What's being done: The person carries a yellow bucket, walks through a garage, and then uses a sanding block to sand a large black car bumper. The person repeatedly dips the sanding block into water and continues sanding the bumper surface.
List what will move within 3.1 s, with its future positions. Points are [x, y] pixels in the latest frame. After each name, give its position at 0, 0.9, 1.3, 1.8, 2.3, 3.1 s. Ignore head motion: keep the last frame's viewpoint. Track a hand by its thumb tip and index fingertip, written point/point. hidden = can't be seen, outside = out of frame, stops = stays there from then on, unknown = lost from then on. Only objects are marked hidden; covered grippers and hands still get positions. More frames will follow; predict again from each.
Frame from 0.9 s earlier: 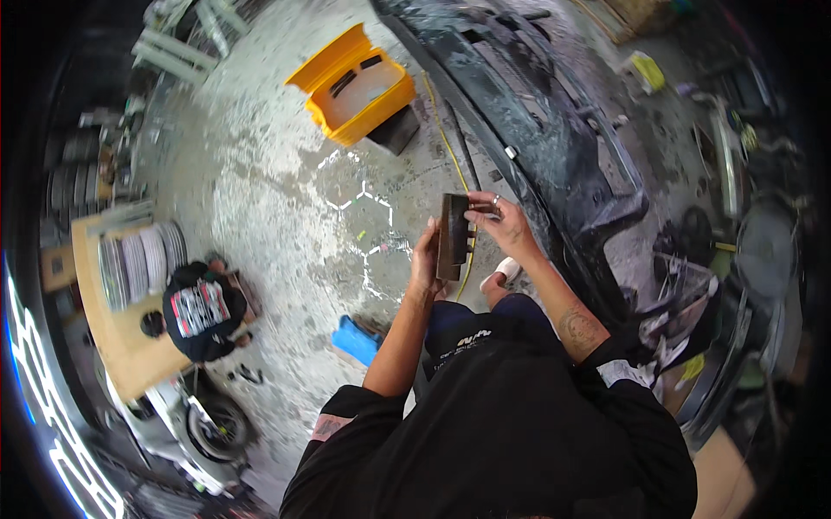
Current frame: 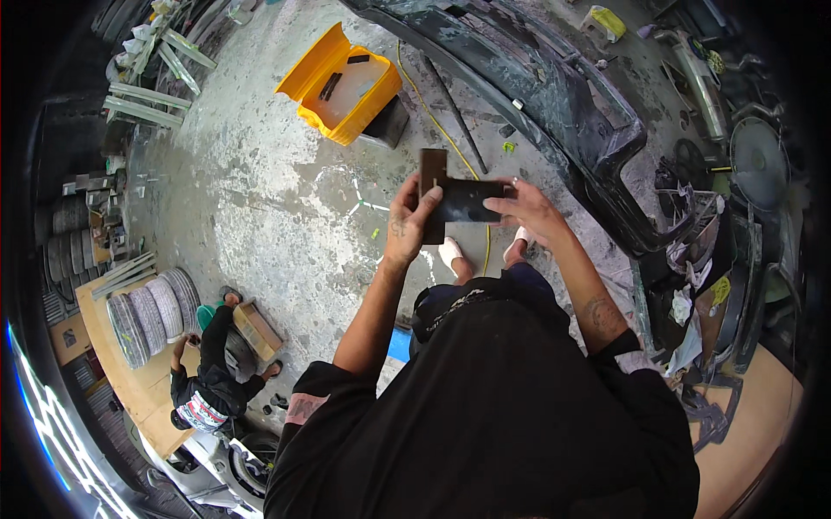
brown sanding block: [432, 196] [465, 236] [458, 242] [446, 213] [442, 219] [414, 260]
black sandpaper sheet: [467, 201] [469, 226] [462, 232] [447, 205] [435, 212] [411, 253]
small white piece: [517, 104] [517, 104] [517, 104] [517, 104] [515, 103] [485, 94]
left hand: [446, 197]/[443, 179] [451, 211]/[474, 217] [444, 214]/[474, 218] [436, 193]/[449, 186] [426, 206]/[425, 194] [395, 252]/[390, 241]
right hand: [489, 203]/[488, 186] [490, 209]/[489, 183] [483, 212]/[477, 198] [517, 139]/[514, 128] [517, 109]/[512, 99] [489, 95]/[485, 91]

